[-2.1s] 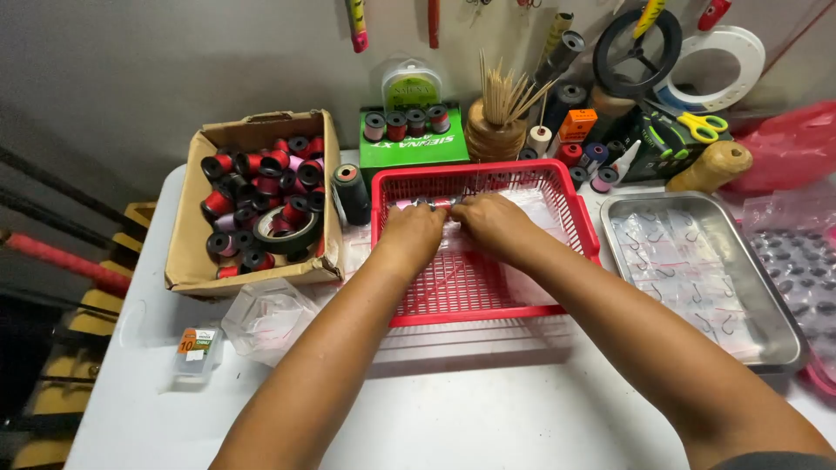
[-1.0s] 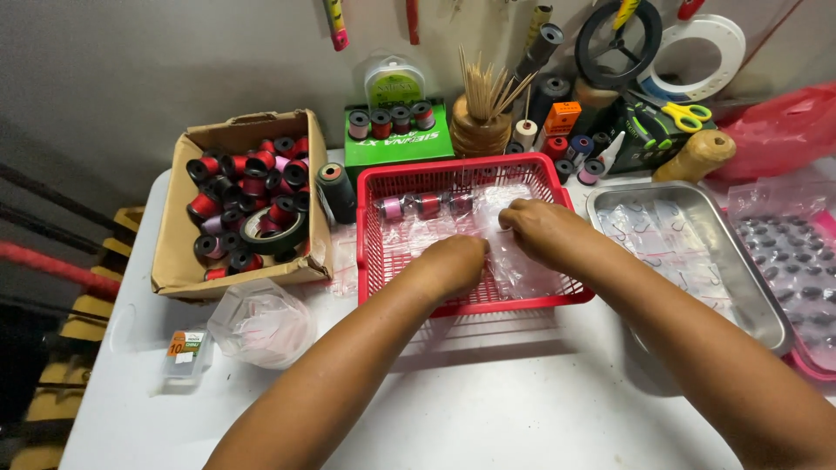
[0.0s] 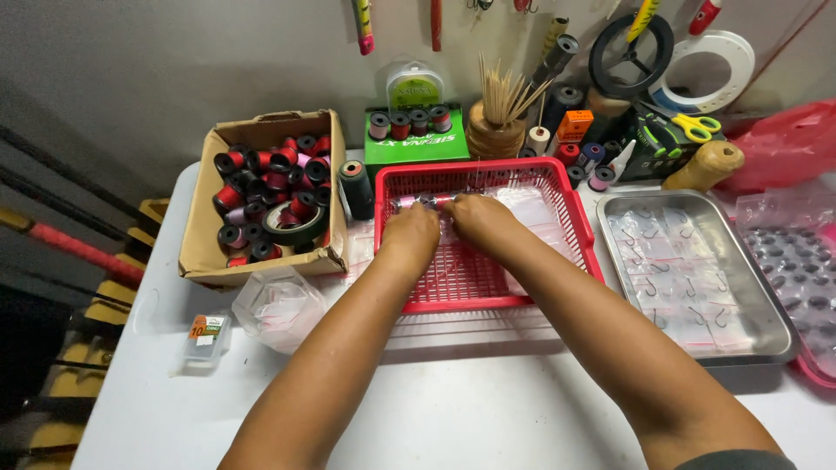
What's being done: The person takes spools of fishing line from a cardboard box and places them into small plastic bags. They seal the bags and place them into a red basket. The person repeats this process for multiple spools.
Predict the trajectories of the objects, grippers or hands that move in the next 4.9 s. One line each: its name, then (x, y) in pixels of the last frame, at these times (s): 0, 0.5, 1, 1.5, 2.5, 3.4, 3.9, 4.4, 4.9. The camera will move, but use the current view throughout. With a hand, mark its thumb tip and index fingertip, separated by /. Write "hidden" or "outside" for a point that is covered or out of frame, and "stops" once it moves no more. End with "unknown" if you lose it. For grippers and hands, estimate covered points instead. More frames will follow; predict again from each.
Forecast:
dark green tape roll: (294, 222) (294, 222) (294, 222) (298, 225) (293, 210) (278, 130) (309, 115) (301, 111) (386, 131)
left hand: (423, 218)/(424, 220) (419, 240)/(432, 232) (231, 233)/(239, 234) (272, 250)/(285, 229) (294, 225)/(285, 220) (284, 153)/(283, 138) (310, 147)/(312, 129) (295, 98)/(298, 79) (384, 144)/(391, 115)
right hand: (458, 221)/(451, 215) (466, 254)/(455, 245) (430, 412)/(418, 397) (437, 406)/(430, 401) (438, 408)/(431, 400) (435, 404)/(429, 396) (438, 401)/(429, 391) (439, 399)/(430, 393) (436, 395)/(433, 392)

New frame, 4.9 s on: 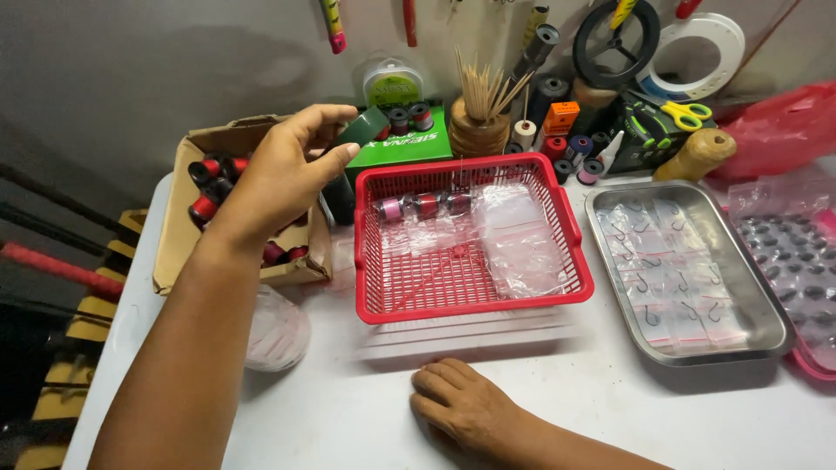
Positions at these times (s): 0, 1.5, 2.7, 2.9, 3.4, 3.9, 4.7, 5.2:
dark green tape roll: (358, 132) (448, 155) (373, 152) (372, 154) (400, 169) (497, 116) (492, 126) (419, 139)
left hand: (354, 148)/(360, 116) (340, 297)/(339, 243) (285, 260)/(270, 215) (284, 260)/(275, 215) (281, 257)/(271, 209) (290, 255)/(271, 218) (361, 294)/(365, 245) (364, 302)/(364, 246)
right hand: (422, 403)/(418, 400) (482, 187)/(477, 155) (397, 183)/(390, 170) (395, 184)/(388, 169) (428, 200)/(419, 171) (536, 139)/(535, 111) (531, 139)/(525, 110) (443, 167)/(436, 155)

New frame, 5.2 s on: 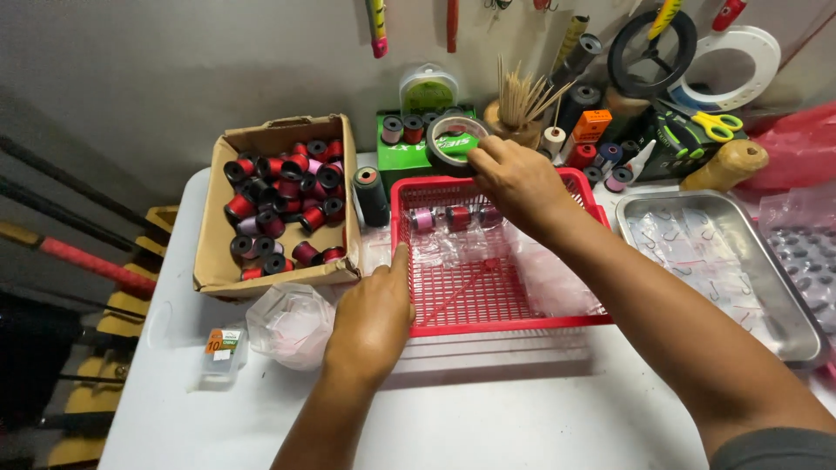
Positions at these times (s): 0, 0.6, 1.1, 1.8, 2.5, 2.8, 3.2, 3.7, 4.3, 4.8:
dark green tape roll: (457, 145) (447, 132) (434, 101) outside outside outside outside outside outside hidden
left hand: (401, 304)/(401, 249) (408, 308)/(398, 251) (411, 305)/(405, 254) (414, 303)/(403, 247) (415, 301)/(403, 248) (410, 300)/(403, 247) (413, 302)/(404, 249) (413, 296)/(406, 251) (276, 267)/(270, 278) (294, 251)/(291, 234)
right hand: (479, 173)/(474, 160) (468, 169)/(460, 149) (464, 121)/(461, 91) outside outside outside outside outside (467, 434)/(493, 432) (463, 441)/(487, 438)

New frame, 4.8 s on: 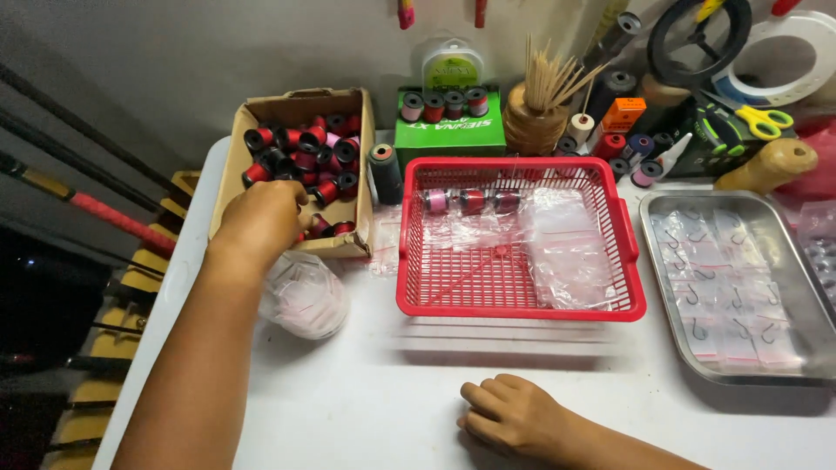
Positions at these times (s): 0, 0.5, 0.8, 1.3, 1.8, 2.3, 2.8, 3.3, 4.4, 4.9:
dark red spool of line: (317, 227) (320, 226) (365, 266) (471, 360) (507, 349) stops
left hand: (306, 221)/(305, 204) (321, 232)/(307, 227) (316, 206)/(299, 190) (480, 387)/(471, 347) (512, 360)/(493, 348) (394, 368)/(398, 351) (266, 275)/(274, 281) (264, 278)/(272, 290) (275, 310)/(275, 321) (287, 302)/(276, 271)
right hand: (457, 420)/(482, 420) (464, 409)/(487, 411) (466, 409)/(489, 411) (505, 381)/(529, 390) (545, 345)/(547, 347) (535, 349)/(537, 346) (536, 350)/(536, 342) (535, 353)/(537, 345) (534, 354)/(537, 346) (561, 339)/(578, 350)

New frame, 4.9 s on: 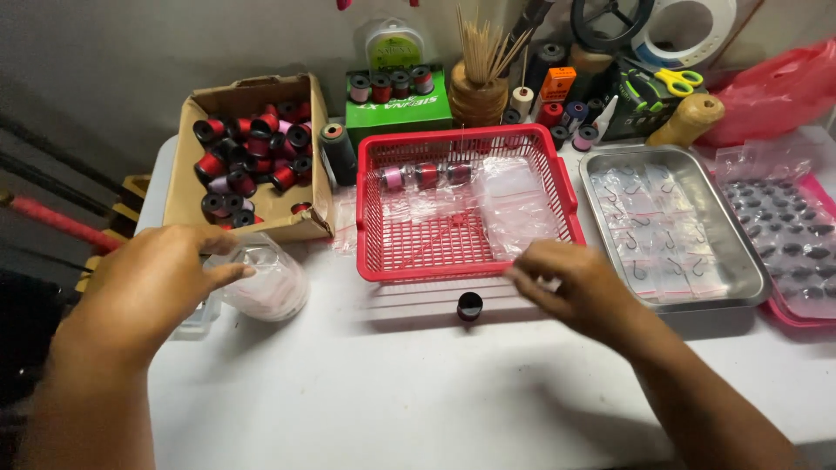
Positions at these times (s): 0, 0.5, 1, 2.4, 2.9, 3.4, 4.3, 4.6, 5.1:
small clear zip bag: hidden (505, 196) (505, 198) (512, 197) (480, 195) (474, 248) (480, 264) (477, 268) (500, 298)
left hand: (243, 274)/(231, 248) (427, 256)/(431, 234) (478, 230)/(480, 223) (452, 233)/(454, 215) (471, 224)/(444, 184) (458, 246)/(449, 241) (486, 307)/(440, 232) (479, 298)/(431, 228) (522, 323)/(501, 273)
right hand: (506, 280)/(522, 289) (509, 218)/(508, 212) (516, 208)/(515, 201) (539, 170)/(533, 165) (511, 196)/(501, 185) (509, 241)/(501, 237) (519, 253)/(516, 267) (516, 253)/(510, 262) (520, 263)/(544, 296)

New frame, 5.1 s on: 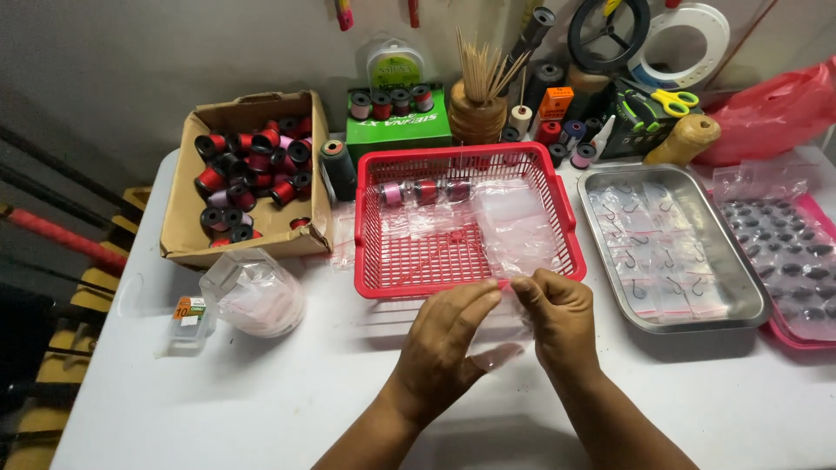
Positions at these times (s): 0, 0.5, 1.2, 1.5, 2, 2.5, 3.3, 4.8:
small clear zip bag: (496, 320) (477, 308) (483, 294) (476, 301) (473, 295) (475, 298) (461, 300) (471, 306)
left hand: (519, 346)/(497, 295) (471, 308)/(469, 289) (465, 297)/(471, 301) (457, 299)/(468, 301) (446, 297)/(462, 302) (439, 297)/(459, 298) (478, 319)/(485, 319) (440, 287)/(447, 292)
right hand: (516, 284)/(541, 318) (498, 290)/(499, 296) (510, 293)/(510, 290) (498, 307)/(489, 295) (498, 305)/(490, 294) (510, 304)/(474, 299) (489, 323)/(457, 298) (489, 324)/(467, 325)

